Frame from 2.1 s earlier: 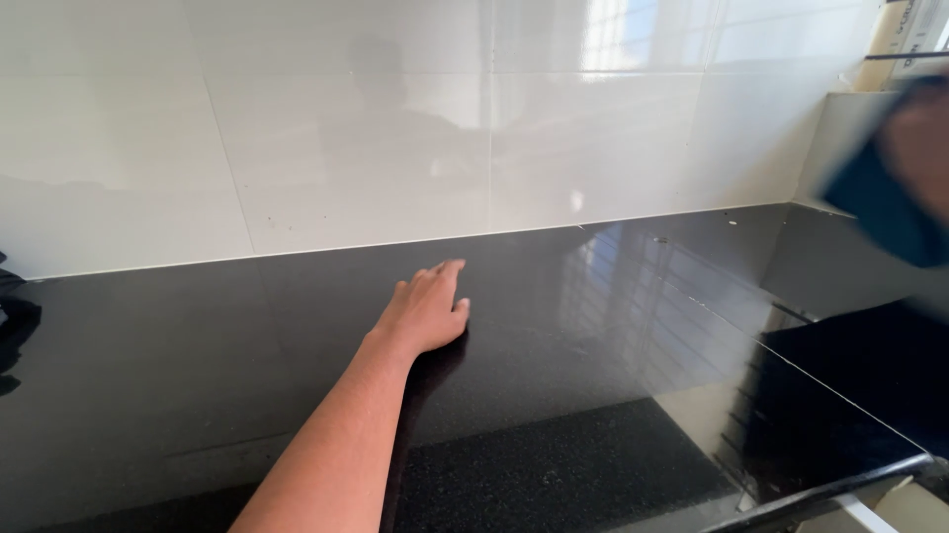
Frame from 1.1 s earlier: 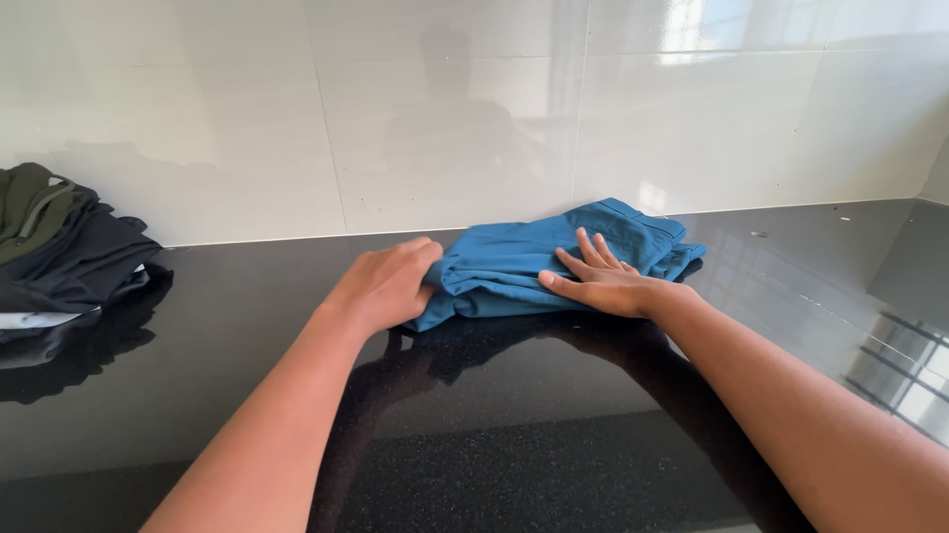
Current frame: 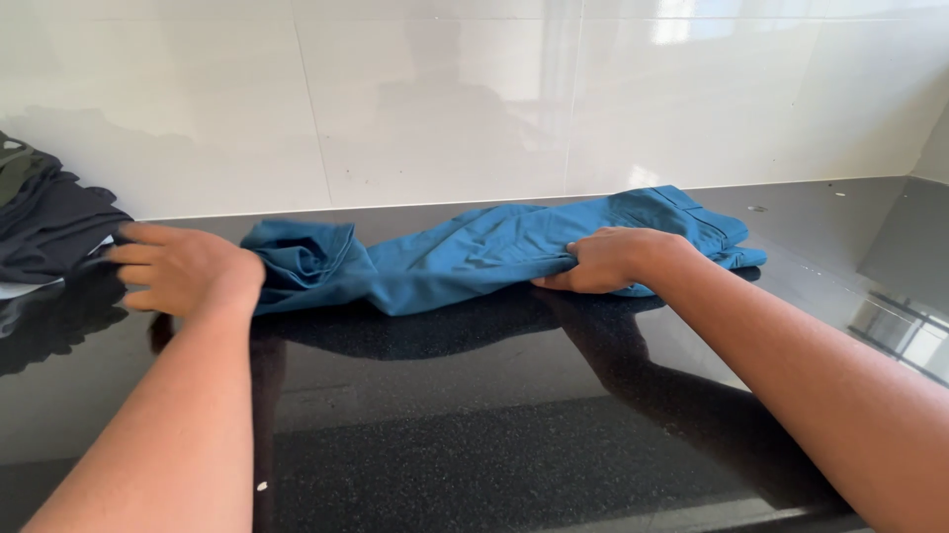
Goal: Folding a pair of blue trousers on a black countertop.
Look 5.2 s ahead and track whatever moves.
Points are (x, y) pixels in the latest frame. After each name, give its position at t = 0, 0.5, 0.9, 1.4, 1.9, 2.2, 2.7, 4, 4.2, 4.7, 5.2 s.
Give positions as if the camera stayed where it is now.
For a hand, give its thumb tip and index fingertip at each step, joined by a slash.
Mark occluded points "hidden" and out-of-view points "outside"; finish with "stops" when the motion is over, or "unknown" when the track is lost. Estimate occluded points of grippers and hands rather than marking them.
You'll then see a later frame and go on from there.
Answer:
blue trousers: (489, 255) (492, 259) (465, 272) (474, 285) (458, 281) (468, 283) (461, 276) (417, 260) (400, 276) (460, 333) (457, 272)
left hand: (231, 256)/(115, 229) (468, 278)/(465, 259) (345, 263)/(315, 266) (311, 279)/(247, 268) (229, 245)/(156, 206) (445, 281)/(434, 249) (383, 269)/(360, 245) (549, 282)/(512, 299) (589, 314)/(525, 323) (484, 306)/(487, 292) (383, 200)/(388, 166)
right hand: (534, 286)/(579, 255) (542, 282)/(570, 267) (590, 250)/(603, 226) (640, 241)/(664, 225) (663, 235)/(664, 223) (663, 244)/(661, 219) (693, 219)/(738, 204) (677, 190)/(684, 182) (679, 153)/(678, 156) (672, 154)/(684, 159) (703, 164)/(722, 175)

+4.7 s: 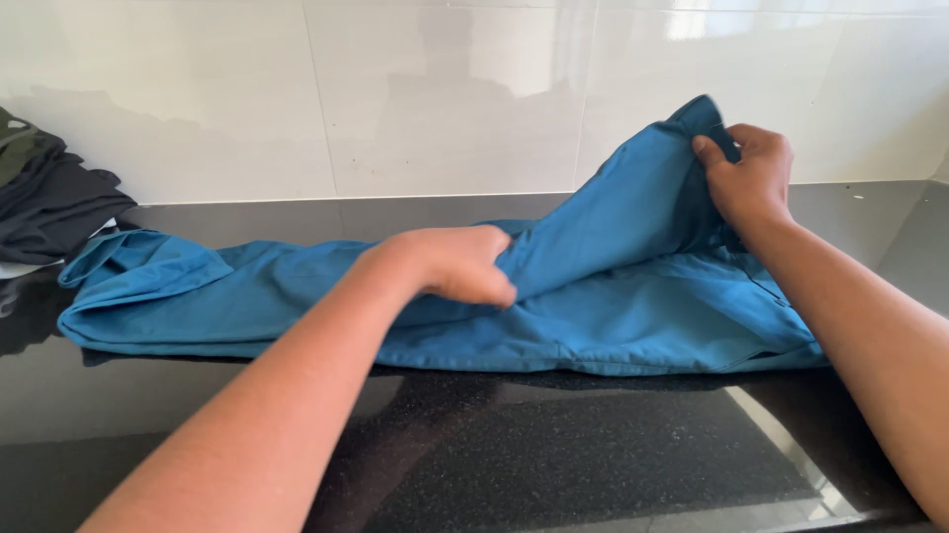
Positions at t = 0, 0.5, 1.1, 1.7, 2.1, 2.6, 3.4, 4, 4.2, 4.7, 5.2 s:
blue trousers: (474, 318) (473, 258) (478, 261) (481, 265) (469, 265) (441, 233) (397, 231) (445, 232) (439, 233) (453, 247) (479, 265)
left hand: (503, 290)/(504, 277) (403, 182)/(409, 147) (442, 242)/(429, 175) (467, 252)/(461, 233) (394, 231)/(399, 233) (554, 334)/(552, 278) (524, 274)/(476, 251) (393, 250)/(416, 240) (386, 235)/(391, 233) (426, 253)/(365, 262) (437, 189)/(423, 216)
right hand: (695, 145)/(706, 151) (725, 157)/(744, 168) (636, 233)/(659, 222) (632, 237)/(655, 206) (653, 239)/(628, 224) (585, 275)/(571, 238) (658, 230)/(626, 222) (682, 220)/(668, 214) (710, 272)/(675, 234) (696, 165)/(694, 173) (756, 169)/(723, 186)

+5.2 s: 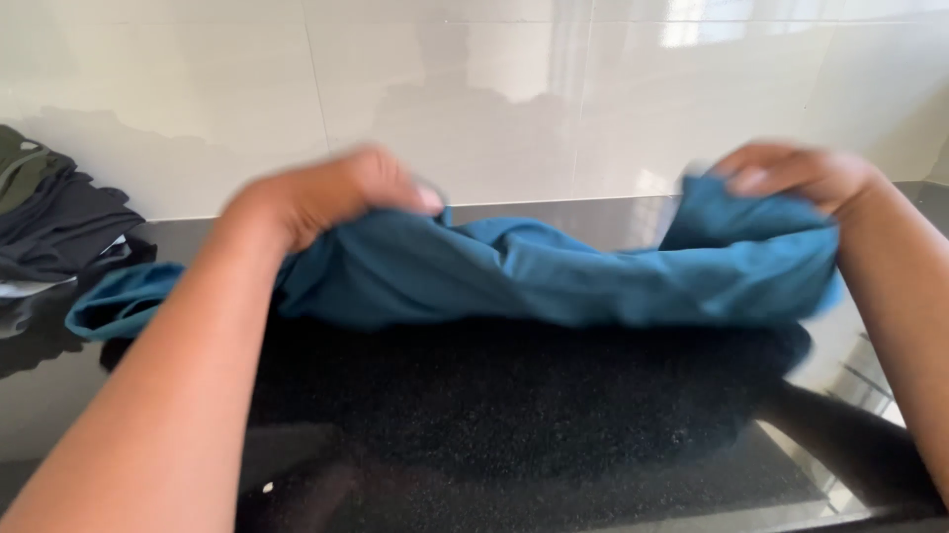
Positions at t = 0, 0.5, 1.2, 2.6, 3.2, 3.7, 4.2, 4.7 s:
blue trousers: (474, 274) (491, 305) (473, 289) (483, 280) (468, 284) (475, 273) (482, 264) (478, 265)
left hand: (432, 201)/(419, 227) (465, 162)/(445, 171) (460, 236)/(419, 256) (445, 297)/(422, 282) (362, 284)/(353, 259) (245, 225)/(234, 217) (364, 292)/(324, 250) (210, 198)/(190, 206)
right hand: (740, 176)/(710, 193) (679, 207)/(723, 235) (634, 259)/(638, 249) (668, 222)/(674, 190) (590, 252)/(603, 237) (594, 255)/(606, 235) (588, 246)/(598, 241) (603, 245)/(606, 233)

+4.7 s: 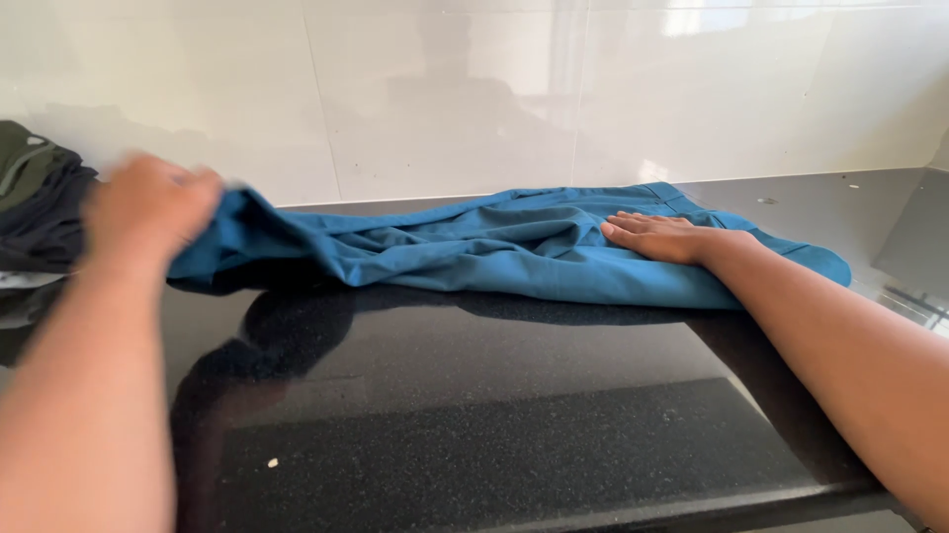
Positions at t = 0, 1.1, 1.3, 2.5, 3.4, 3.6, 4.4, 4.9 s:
blue trousers: (482, 249) (466, 245) (457, 246) (461, 259) (469, 257) (462, 247) (486, 259) (471, 255)
left hand: (211, 181)/(192, 189) (360, 284)/(334, 246) (371, 290)/(366, 264) (302, 266)/(279, 257) (468, 299)/(458, 234) (415, 265)/(444, 238) (462, 242)/(488, 217) (442, 252)/(449, 256)
right hand: (608, 230)/(611, 218) (540, 257)/(549, 217) (539, 250)/(543, 211) (619, 291)/(595, 224) (486, 243)/(530, 271) (493, 231)/(518, 264) (508, 223)/(499, 243) (515, 274)/(508, 249)

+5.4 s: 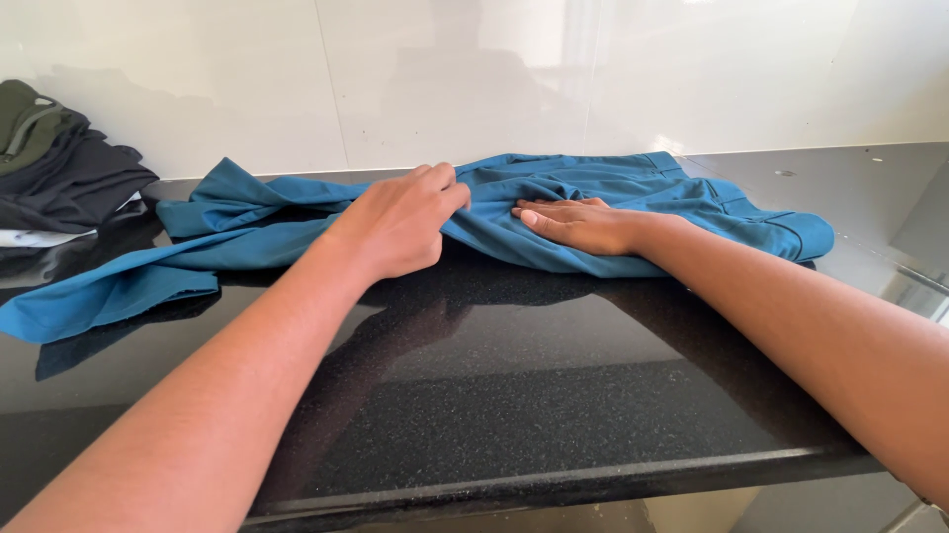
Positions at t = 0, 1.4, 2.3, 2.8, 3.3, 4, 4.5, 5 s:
blue trousers: (477, 222) (453, 215) (463, 237) (449, 234) (469, 258) (486, 249) stops
left hand: (417, 223)/(448, 207) (213, 219)/(257, 202) (39, 191)/(82, 184) (213, 270)/(204, 235) (200, 239)/(165, 263) (279, 184)/(309, 172) (275, 192)/(280, 176) (289, 189)/(304, 172)
right hand: (526, 216)/(516, 207) (555, 250)/(537, 211) (566, 229)/(580, 209) (624, 173)/(639, 163) (638, 197)/(693, 214) (609, 216)/(604, 191) (582, 188)/(612, 192) (549, 220)/(556, 190)

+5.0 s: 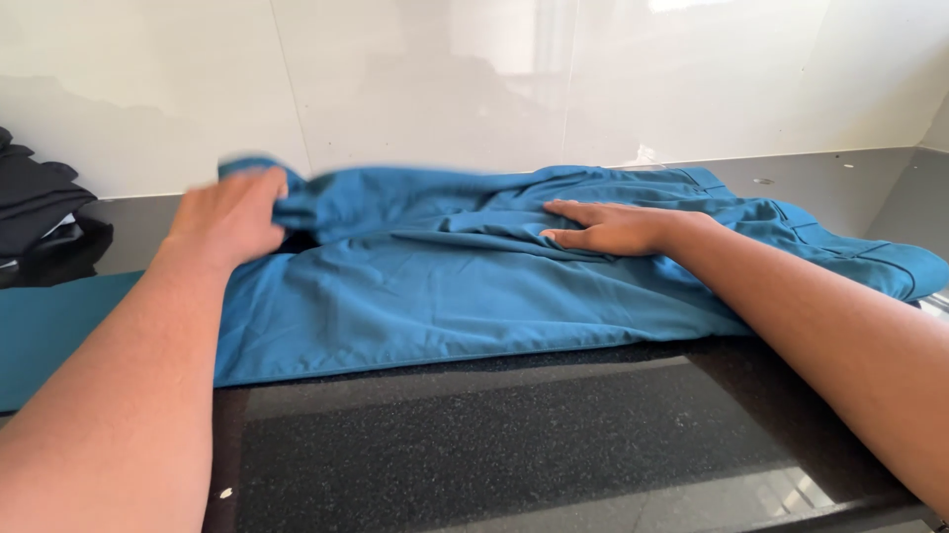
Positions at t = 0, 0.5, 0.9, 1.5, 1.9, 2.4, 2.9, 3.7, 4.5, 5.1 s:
left hand: (262, 205)/(279, 185) (182, 227)/(173, 192) (225, 225)/(198, 205) (352, 224)/(332, 208) (353, 216)/(351, 209) (364, 242)/(329, 211) (347, 217)/(309, 222) (272, 211)/(228, 202) (150, 200)/(148, 205) (158, 221)/(140, 213)
right hand: (547, 236)/(551, 203) (548, 232)/(549, 205) (549, 233)/(560, 206) (626, 209)/(644, 193) (608, 221)/(607, 173) (599, 260)/(615, 203) (640, 212)/(656, 196) (536, 259)/(532, 210) (536, 253)/(533, 220) (544, 252)/(540, 218)

